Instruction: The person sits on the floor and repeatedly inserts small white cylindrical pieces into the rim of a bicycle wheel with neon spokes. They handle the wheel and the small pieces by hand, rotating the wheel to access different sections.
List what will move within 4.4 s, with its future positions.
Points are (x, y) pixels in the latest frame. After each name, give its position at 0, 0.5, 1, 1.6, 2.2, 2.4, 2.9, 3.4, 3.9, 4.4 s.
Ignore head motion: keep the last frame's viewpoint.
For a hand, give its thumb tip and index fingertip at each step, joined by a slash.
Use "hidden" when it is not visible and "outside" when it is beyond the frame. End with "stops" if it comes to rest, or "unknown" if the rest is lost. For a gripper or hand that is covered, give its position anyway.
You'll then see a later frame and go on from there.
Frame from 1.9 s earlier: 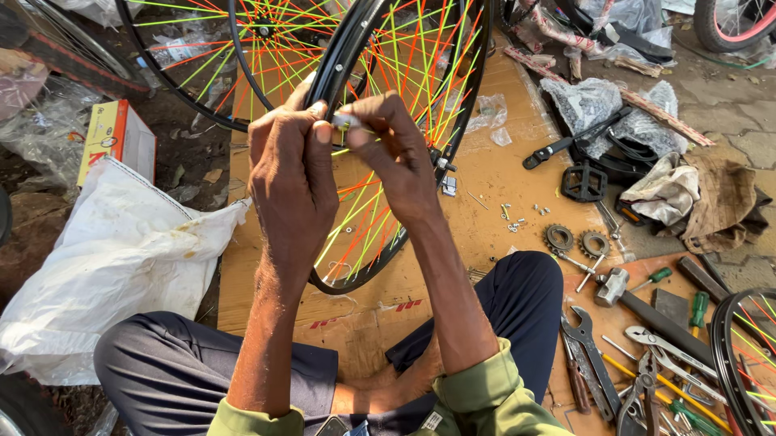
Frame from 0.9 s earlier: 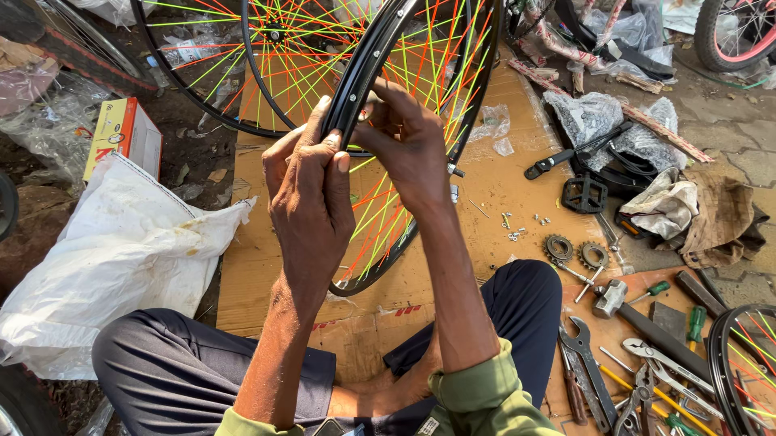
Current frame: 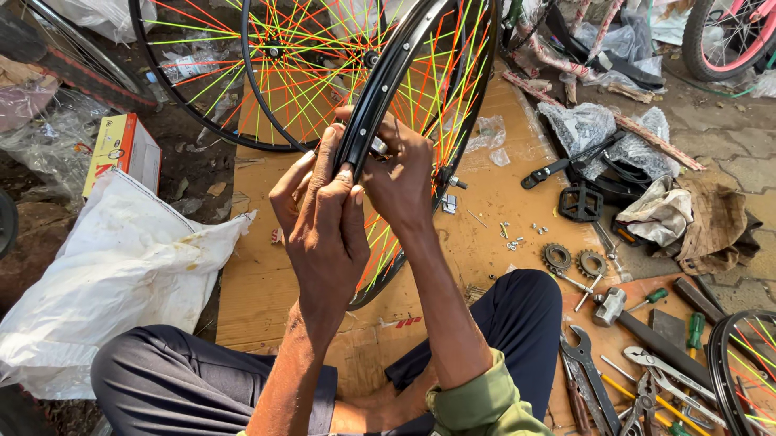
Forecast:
black bicycle wheel with neon spokes: (415, 157) (415, 157) (394, 159) (409, 155) (413, 155) (405, 153) (396, 159) (406, 163) stops
small round silver spoke key: (377, 145) (371, 132) (366, 144) (371, 127) (374, 135) (356, 145) (362, 122) (369, 130) (364, 123) (386, 121)
left hand: (352, 185)/(351, 182) (345, 187)/(341, 187) (344, 133)/(338, 104) (353, 151)/(353, 109) (348, 165)/(348, 123) (339, 155)/(333, 111) (342, 125)/(343, 101) (355, 135)/(355, 107) (345, 148)/(347, 117) (334, 171)/(336, 142)
right hand: (351, 144)/(348, 121) (354, 151)/(371, 127) (364, 165)/(378, 151) (354, 144)/(365, 115) (364, 141)/(383, 128) (348, 152)/(363, 145) (363, 140)/(363, 100) (345, 127)/(346, 97) (348, 150)/(370, 114) (379, 134)/(384, 101)

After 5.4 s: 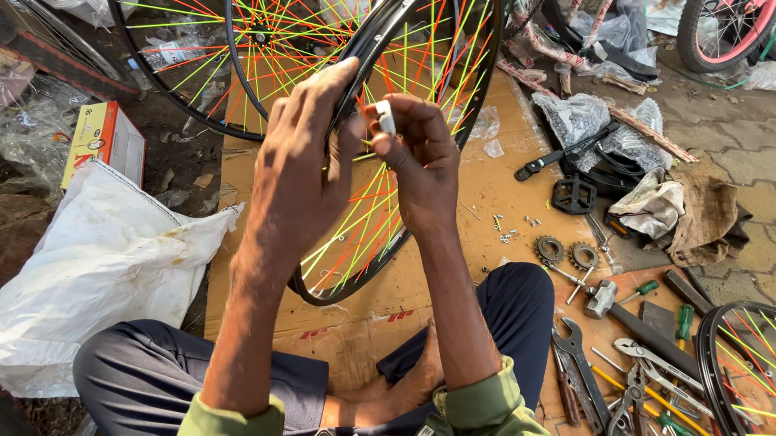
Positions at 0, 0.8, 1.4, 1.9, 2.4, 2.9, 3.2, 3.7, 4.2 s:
small round silver spoke key: (384, 119) (355, 109) (377, 95) (368, 113) (361, 112) (373, 121) (361, 104) stops
left hand: (352, 121)/(343, 68) (339, 128)/(342, 86) (334, 168)/(338, 126) (330, 176)/(329, 136) (330, 185)/(326, 149) (348, 128)/(339, 74) (342, 137)/(340, 87) (348, 151)/(349, 101) (334, 161)/(331, 110)
right hand: (374, 137)/(391, 100) (350, 134)/(369, 132) (402, 92)/(374, 102) (350, 136)/(376, 123) (343, 145)/(379, 149) (364, 144)/(384, 109) (369, 102)/(353, 80) (383, 96)/(373, 101) (365, 109)/(362, 105)

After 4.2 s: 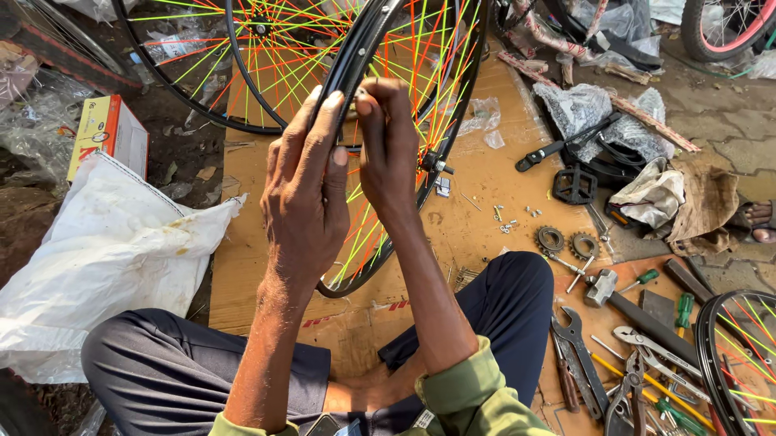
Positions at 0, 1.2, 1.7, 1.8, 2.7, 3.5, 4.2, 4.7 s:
small round silver spoke key: (361, 94) (357, 117) (362, 97) (362, 89) (364, 98) (346, 115) stops
left hand: (335, 149)/(331, 98) (349, 129)/(328, 69) (347, 117)/(348, 64) (343, 130)/(344, 79) (325, 181)/(320, 136) (325, 136)/(324, 101) (325, 138)/(323, 108) (328, 142)/(326, 109)
right hand: (365, 98)/(363, 95) (366, 129)/(372, 125) (372, 95)/(348, 80) (381, 87)/(361, 98) (385, 92)/(368, 109) (337, 139)/(355, 140) (346, 125)/(352, 130) (362, 93)/(351, 121)

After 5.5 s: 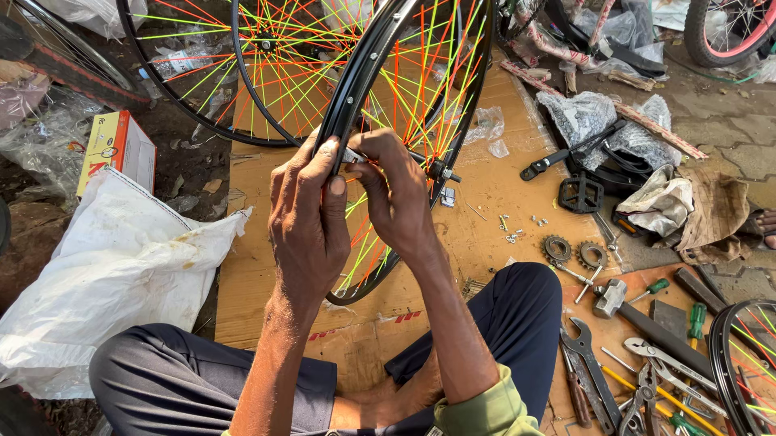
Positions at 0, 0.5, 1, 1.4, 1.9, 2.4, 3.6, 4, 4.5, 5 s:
black bicycle wheel with neon spokes: (405, 150) (403, 156) (396, 150) (402, 152) (400, 154) (401, 155) (407, 154) (390, 157) (394, 158) (397, 153)
small round silver spoke key: (353, 156) (353, 139) (353, 122) (352, 128) (381, 115) (354, 117) (370, 126) (382, 132) (356, 124) (372, 99)
left hand: (337, 176)/(333, 142) (340, 138)/(337, 106) (329, 126)/(330, 128) (336, 130)/(332, 135) (328, 147)/(328, 143) (325, 159)/(316, 158) (335, 214)/(326, 213) (339, 119)/(333, 87) (338, 139)/(336, 102) (334, 159)/(334, 121)
right hand: (356, 165)/(355, 147) (364, 164)/(357, 141) (352, 148)/(361, 115) (356, 129)/(357, 126) (375, 132)/(393, 105) (360, 123)/(381, 132) (352, 145)/(379, 145) (371, 150)/(394, 119) (355, 134)/(371, 144) (363, 117)/(377, 84)

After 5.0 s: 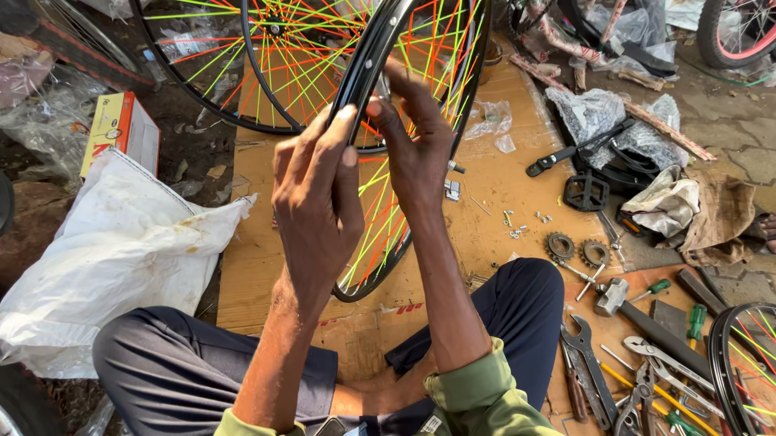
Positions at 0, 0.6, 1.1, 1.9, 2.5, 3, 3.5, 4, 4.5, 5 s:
black bicycle wheel with neon spokes: (407, 143) (405, 145) (407, 146) (401, 146) (411, 146) (410, 143) (411, 149) (375, 142) (362, 113) (352, 91)
small round silver spoke key: (383, 87) (363, 106) (386, 86) (384, 117) (358, 128) (386, 93) (389, 92) (425, 200) (407, 221) (410, 223)
left hand: (344, 147)/(345, 108) (329, 171)/(330, 134) (330, 211)/(326, 184) (359, 118)/(358, 63) (346, 139)/(346, 98) (348, 159)/(347, 118) (355, 163)/(338, 121) (301, 168)/(282, 152) unknown
right hand: (373, 105)/(389, 72) (355, 122)/(369, 111) (406, 87)/(389, 106) (389, 135)/(397, 109) (353, 140)/(373, 143) (404, 94)/(381, 96) (363, 119)/(391, 124) (417, 198)/(423, 210) (394, 209)/(398, 221) (395, 212)/(399, 222)

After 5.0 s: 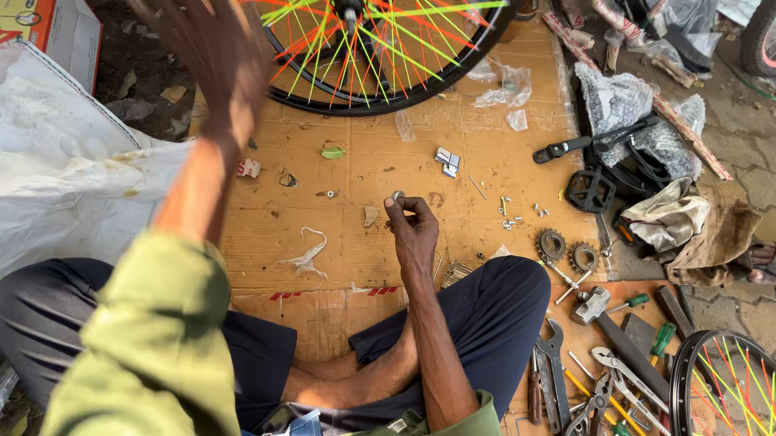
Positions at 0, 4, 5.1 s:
black bicycle wheel with neon spokes: (732, 390) (235, 201) (175, 217)
left hand: (239, 7)/outside (184, 251)/(212, 165) (140, 174)/(85, 64)

